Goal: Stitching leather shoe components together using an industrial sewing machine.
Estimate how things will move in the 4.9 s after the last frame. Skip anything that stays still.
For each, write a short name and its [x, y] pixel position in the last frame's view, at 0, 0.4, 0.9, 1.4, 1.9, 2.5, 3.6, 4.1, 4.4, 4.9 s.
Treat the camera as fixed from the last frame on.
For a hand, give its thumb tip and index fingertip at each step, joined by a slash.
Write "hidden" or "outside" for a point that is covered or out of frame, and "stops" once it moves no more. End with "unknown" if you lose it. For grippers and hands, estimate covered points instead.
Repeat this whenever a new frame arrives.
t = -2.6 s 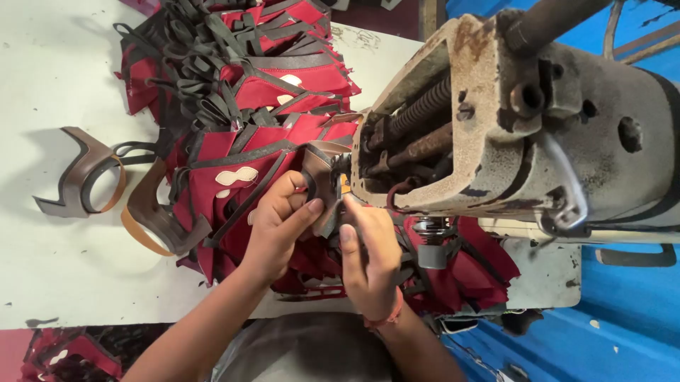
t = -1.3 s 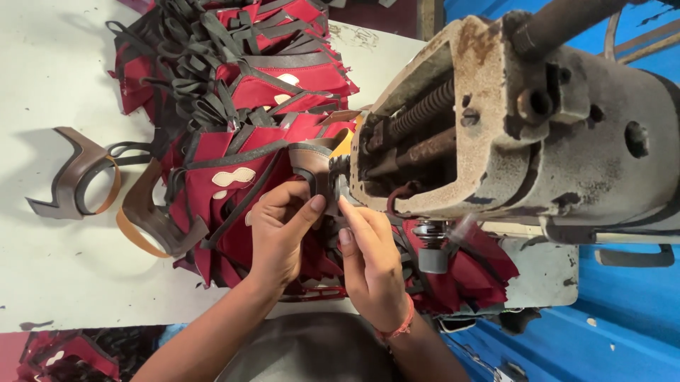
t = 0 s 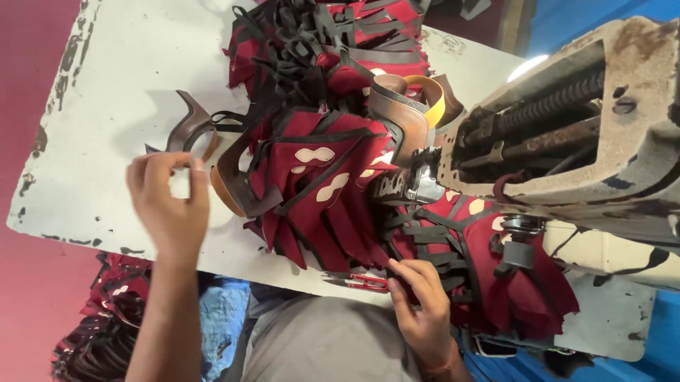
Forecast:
brown leather shoe piece with yellow strap (second): [238, 183] [249, 193] [382, 253] [377, 244] [386, 240] [398, 243] [395, 246] [393, 249] [396, 250] [389, 244]
left hand: [200, 161]/[191, 157] [240, 198]/[216, 186] [397, 346]/[394, 332] [375, 250]/[385, 240] [367, 253]/[377, 233] [380, 263]/[388, 249] [371, 277]/[368, 265] [359, 267]/[370, 261] [361, 264]/[358, 253] [370, 243]/[361, 234]
right hand: [391, 280]/[394, 262] [376, 273]/[374, 254] [415, 256]/[395, 252] [407, 270]/[397, 251] [405, 268]/[391, 254] [409, 270]/[393, 255] [395, 272]/[388, 260] [402, 272]/[400, 277] [378, 284]/[388, 274] [370, 281]/[376, 275]

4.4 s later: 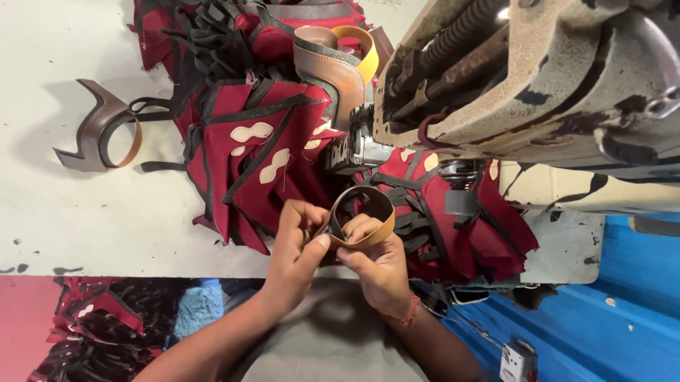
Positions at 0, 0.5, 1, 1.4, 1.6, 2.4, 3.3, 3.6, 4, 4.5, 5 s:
brown leather shoe piece with yellow strap (second): [357, 219] [350, 214] [346, 238] [363, 225] [375, 256] [342, 189] [340, 172] [340, 172] [343, 169] [347, 158] [348, 153]
left hand: [323, 238]/[317, 228] [328, 216]/[317, 208] [326, 218]/[316, 218] [336, 271]/[313, 261] [348, 321]/[330, 302] [343, 177]/[344, 148] [338, 152]/[350, 135] [339, 150]/[350, 131] [325, 180]/[337, 157] [334, 173]/[349, 148] [333, 163]/[343, 146]
right hand: [343, 256]/[352, 244] [337, 254]/[341, 247] [339, 296]/[337, 275] [437, 238]/[370, 226] [420, 232]/[377, 212] [363, 187]/[370, 157] [364, 184]/[369, 143] [362, 184]/[369, 142] [363, 184]/[370, 141] [365, 185]/[372, 141] [362, 192]/[373, 163]

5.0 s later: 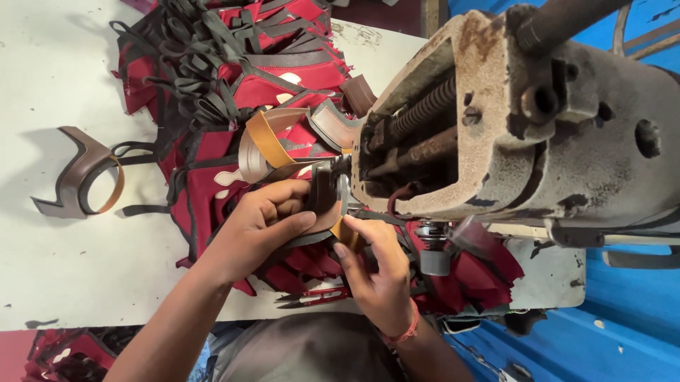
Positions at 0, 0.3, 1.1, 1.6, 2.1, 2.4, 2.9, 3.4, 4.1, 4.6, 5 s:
brown leather shoe piece with yellow strap (second): [324, 208] [324, 203] [322, 192] [321, 192] [320, 196] [320, 197] [321, 200] [324, 199] [325, 193] [328, 184] [329, 175]
left hand: [309, 220]/[320, 198] [311, 212]/[325, 185] [313, 199]/[321, 183] [317, 206]/[321, 185] [317, 203]/[318, 196] [316, 204]/[303, 207] [316, 230]/[314, 216] [318, 247]/[316, 224] [317, 268]/[313, 222] [317, 255]/[315, 212] [319, 240]/[319, 198]
right hand: [339, 245]/[349, 219] [342, 239]/[351, 215] [351, 220]/[351, 195] [359, 209]/[358, 194] [337, 236]/[344, 201] [337, 238]/[343, 201] [338, 236]/[342, 202] [339, 240]/[342, 203] stops

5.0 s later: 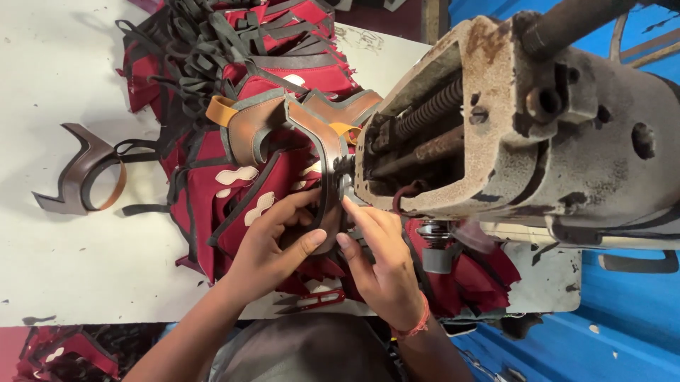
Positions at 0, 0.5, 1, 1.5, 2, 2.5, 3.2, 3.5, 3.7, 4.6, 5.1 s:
brown leather shoe piece with yellow strap (first): [249, 125] [249, 125] [249, 125] [249, 125] [249, 125] [249, 125] [291, 98] [355, 115] [346, 124] stops
brown leather shoe piece with yellow strap (second): [333, 172] [333, 161] [333, 151] [332, 150] [331, 150] [332, 153] [338, 162] [341, 180] [340, 184] [339, 189] [338, 193]
left hand: [321, 237]/[322, 195] [324, 224]/[322, 181] [328, 206]/[325, 164] [328, 199]/[327, 158] [326, 197]/[324, 156] [325, 196]/[321, 157] [326, 192]/[331, 165] [328, 188]/[331, 161] [327, 191]/[333, 164] [350, 231]/[337, 202] [351, 235]/[334, 225]
right hand: [342, 238]/[347, 201] [343, 237]/[347, 200] [345, 235]/[349, 197] [378, 248]/[381, 230] unknown

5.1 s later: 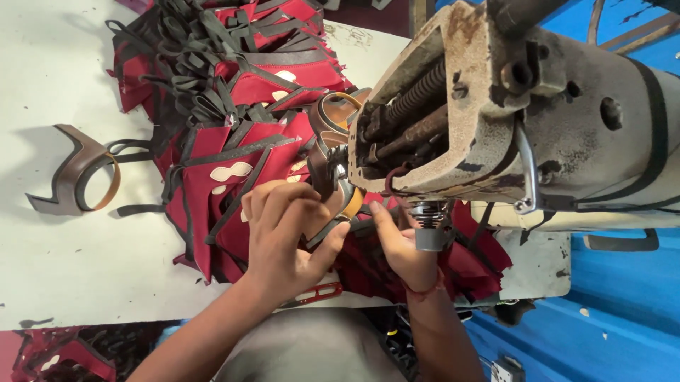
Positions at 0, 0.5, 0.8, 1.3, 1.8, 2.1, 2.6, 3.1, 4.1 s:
left hand: [343, 226]/[326, 216] [329, 216]/[315, 196] [336, 224]/[321, 198] [335, 217]/[326, 197] [335, 213]/[329, 202] [332, 203]/[322, 194] [328, 206]/[314, 187] [322, 216]/[317, 200] [321, 200]/[316, 189]
right hand: [376, 211]/[382, 198] [373, 209]/[370, 199] [360, 225]/[377, 215] [364, 210]/[371, 198] [367, 219]/[358, 200] [369, 215]/[363, 201] [352, 215]/[352, 203] [346, 215]/[346, 198] [356, 210]/[360, 202]

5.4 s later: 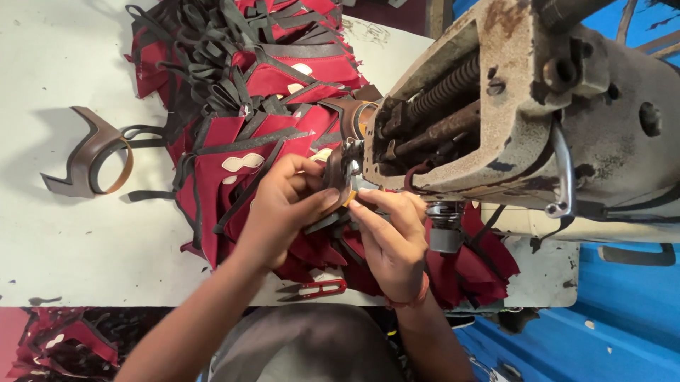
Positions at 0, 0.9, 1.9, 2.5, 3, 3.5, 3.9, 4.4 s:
left hand: [327, 187]/[321, 172] [338, 197]/[334, 197] [335, 193]/[344, 196] [333, 192]/[337, 195] [336, 191]/[339, 192] [334, 187]/[341, 183] [333, 187]/[342, 181] [334, 184]/[344, 177]

